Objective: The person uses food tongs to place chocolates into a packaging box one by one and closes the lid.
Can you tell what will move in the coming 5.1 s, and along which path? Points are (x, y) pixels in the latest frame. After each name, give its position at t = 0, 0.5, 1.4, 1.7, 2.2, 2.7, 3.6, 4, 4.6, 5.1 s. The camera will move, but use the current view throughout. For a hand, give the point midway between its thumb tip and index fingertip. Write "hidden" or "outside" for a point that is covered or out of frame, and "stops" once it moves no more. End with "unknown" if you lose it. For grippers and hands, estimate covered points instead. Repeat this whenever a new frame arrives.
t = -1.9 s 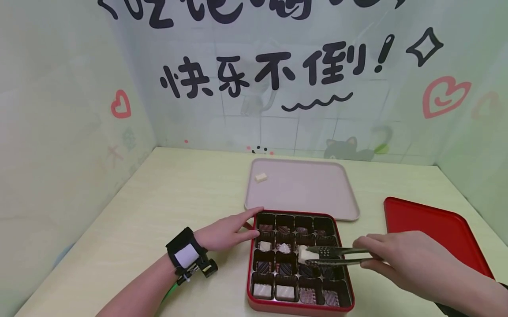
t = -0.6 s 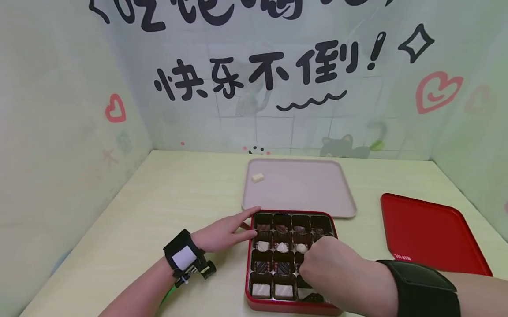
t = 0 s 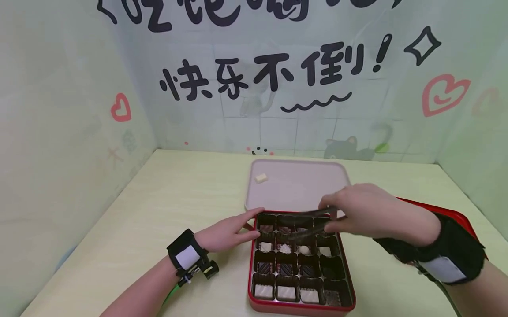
metal food tongs: (321, 221) (292, 170) (281, 174) (291, 175) (334, 194) (363, 256) (332, 288) (340, 283) (362, 204) (351, 203)
white rectangular chocolate: (261, 178) (261, 178) (260, 180) (265, 177) (302, 194) (330, 263) (331, 296) stops
right hand: (317, 221) (289, 174) (279, 177) (290, 179) (335, 198) (373, 255) (351, 272) (359, 279) (363, 209) (347, 208)

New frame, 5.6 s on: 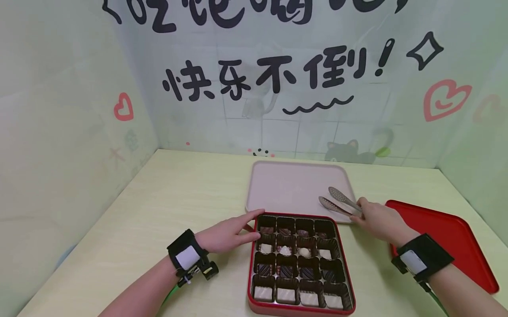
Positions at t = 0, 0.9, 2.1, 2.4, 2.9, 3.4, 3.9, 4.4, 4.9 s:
red square box lid: (441, 244) (441, 244) (441, 244) (433, 237) (421, 226) (413, 219) (327, 218) (328, 208) (306, 223)

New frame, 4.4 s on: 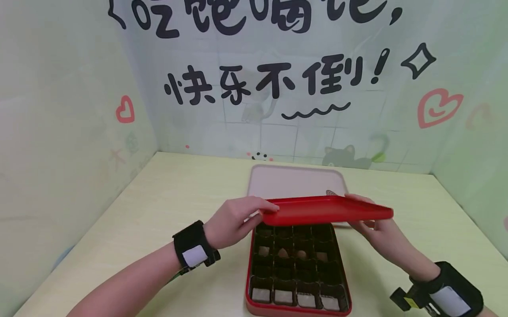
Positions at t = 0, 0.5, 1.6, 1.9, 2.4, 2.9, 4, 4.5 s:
red square box lid: (325, 210) (304, 226) (298, 261) stops
left hand: (268, 212) (262, 200) (259, 233) (257, 237) (254, 243) (255, 254) (261, 212) unknown
right hand: (338, 208) (339, 204) (322, 232) (325, 241) (328, 253) (326, 264) (318, 220) unknown

